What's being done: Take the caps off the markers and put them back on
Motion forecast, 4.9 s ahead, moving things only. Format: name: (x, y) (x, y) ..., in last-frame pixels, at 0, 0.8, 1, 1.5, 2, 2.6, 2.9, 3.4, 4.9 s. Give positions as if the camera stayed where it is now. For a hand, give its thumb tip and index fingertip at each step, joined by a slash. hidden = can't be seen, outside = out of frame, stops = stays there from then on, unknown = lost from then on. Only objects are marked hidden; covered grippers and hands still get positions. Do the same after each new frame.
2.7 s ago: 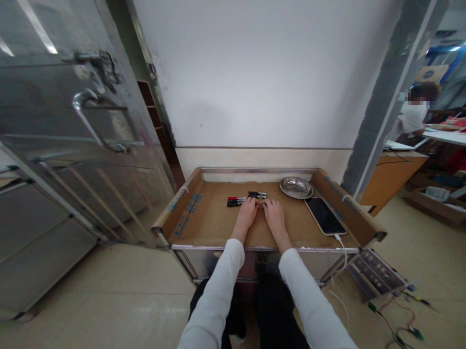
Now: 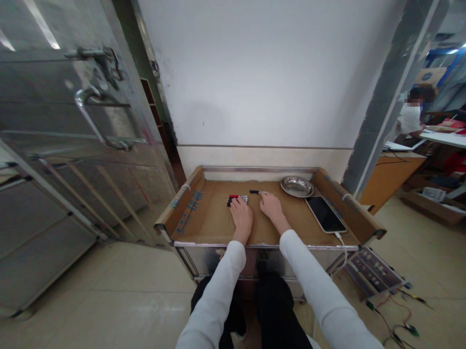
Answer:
black-capped marker: (258, 192) (258, 195) (260, 196) (261, 197) (262, 198) (266, 204) (262, 197) (254, 197) (237, 205)
left hand: (243, 205)/(241, 201) (250, 203)/(249, 200) (254, 201)/(254, 200) (256, 201)/(256, 200) (260, 201)/(261, 200) (265, 206)/(265, 204) (260, 200)/(262, 196) (258, 199)/(258, 195) (261, 202)/(264, 201)
right hand: (264, 200)/(259, 194) (263, 200)/(258, 199) (266, 201)/(262, 198) (266, 201)/(264, 200) (265, 201)/(260, 199) (273, 196)/(268, 193) (274, 197)/(269, 193) (266, 202)/(262, 186) (268, 204)/(264, 199)

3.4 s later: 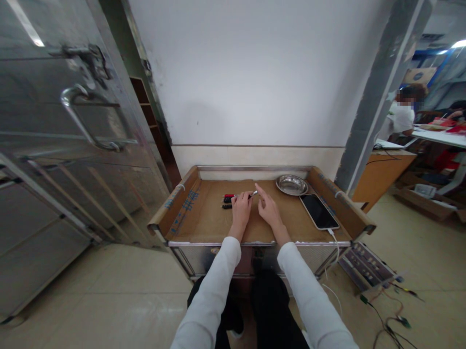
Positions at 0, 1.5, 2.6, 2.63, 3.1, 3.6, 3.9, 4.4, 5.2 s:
black-capped marker: (230, 207) (230, 207) (230, 207) (230, 207) (232, 208) (248, 202) (255, 200) (258, 195) (246, 190)
black-capped marker: (248, 196) (232, 205) stops
left hand: (252, 198)/(253, 195) (256, 201)/(259, 200) (255, 203)/(259, 203) (256, 203)/(259, 203) (242, 200)/(242, 200) (249, 202)/(251, 201) (250, 201)/(254, 199) (250, 197)/(252, 186) (246, 190)/(245, 186)
right hand: (261, 201)/(256, 185) (263, 203)/(259, 198) (264, 204)/(260, 199) (264, 204)/(260, 199) (265, 205)/(260, 199) (260, 205)/(255, 200) (257, 206)/(255, 203) (263, 199)/(260, 196) (261, 203)/(262, 199)

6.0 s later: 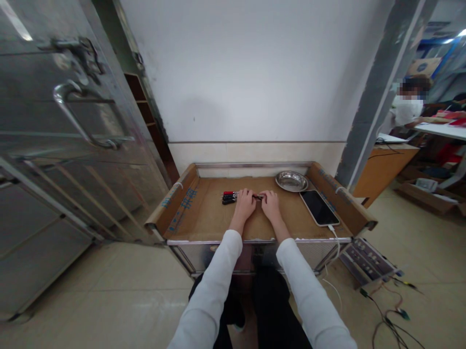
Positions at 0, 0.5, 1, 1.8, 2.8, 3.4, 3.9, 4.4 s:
black-capped marker: (231, 202) (231, 202) (231, 202) (231, 202) (234, 200) (252, 196) (248, 193) (248, 193)
left hand: (252, 199)/(255, 197) (253, 198)/(253, 198) (252, 198)/(251, 195) (251, 196)/(249, 197) (245, 198)/(244, 197) (253, 198)/(255, 194) (252, 192)/(248, 188) (250, 191)/(249, 187)

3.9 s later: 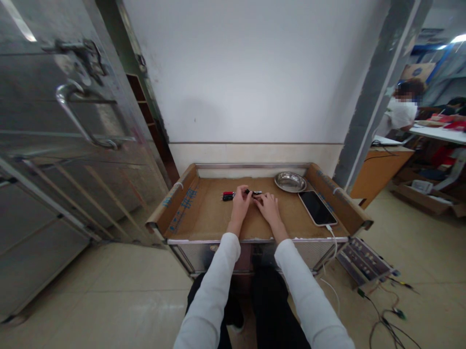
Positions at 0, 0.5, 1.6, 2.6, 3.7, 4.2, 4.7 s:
left hand: (251, 192)/(248, 188) (249, 191)/(249, 187) (243, 190)/(244, 189) (248, 198)/(253, 197) (250, 199)/(251, 200) (248, 199)/(251, 199) (235, 199)/(232, 197)

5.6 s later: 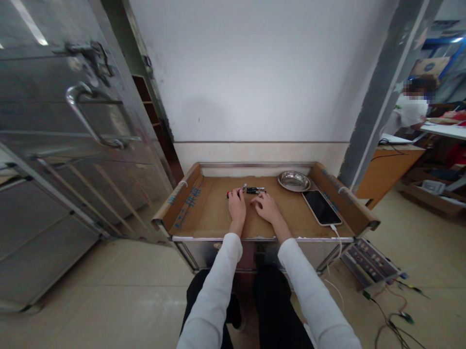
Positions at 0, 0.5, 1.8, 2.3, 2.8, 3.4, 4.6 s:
black-capped marker: (239, 192) (239, 192) (242, 192) (246, 193) (255, 194) (249, 193) (257, 196)
left hand: (240, 191)/(241, 191) (239, 191)/(241, 191) (240, 191)/(241, 192) (241, 191)/(242, 191) (257, 194)/(255, 193) (250, 190)/(247, 189) (254, 195)/(253, 197)
right hand: (257, 204)/(251, 203) (257, 203)/(253, 199) (259, 203)/(253, 196) (263, 198)/(262, 197) (262, 201)/(260, 198) (261, 200)/(258, 201) (262, 198)/(260, 196)

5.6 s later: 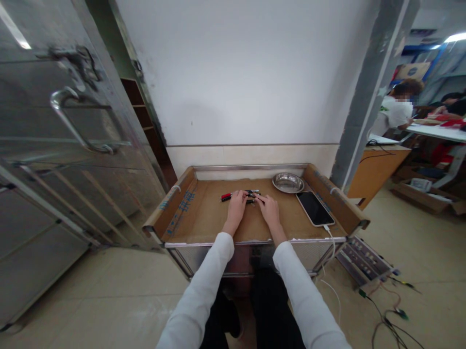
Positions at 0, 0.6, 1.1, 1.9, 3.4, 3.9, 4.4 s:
black-capped marker: (229, 198) (229, 198) (229, 198) (230, 199) (245, 198) (240, 195) (252, 203)
left hand: (246, 198)/(248, 197) (252, 206)/(253, 206) (249, 203)/(247, 204) (240, 201)/(240, 199) (250, 197)/(245, 189) (239, 193)/(238, 190) (248, 202)/(249, 202)

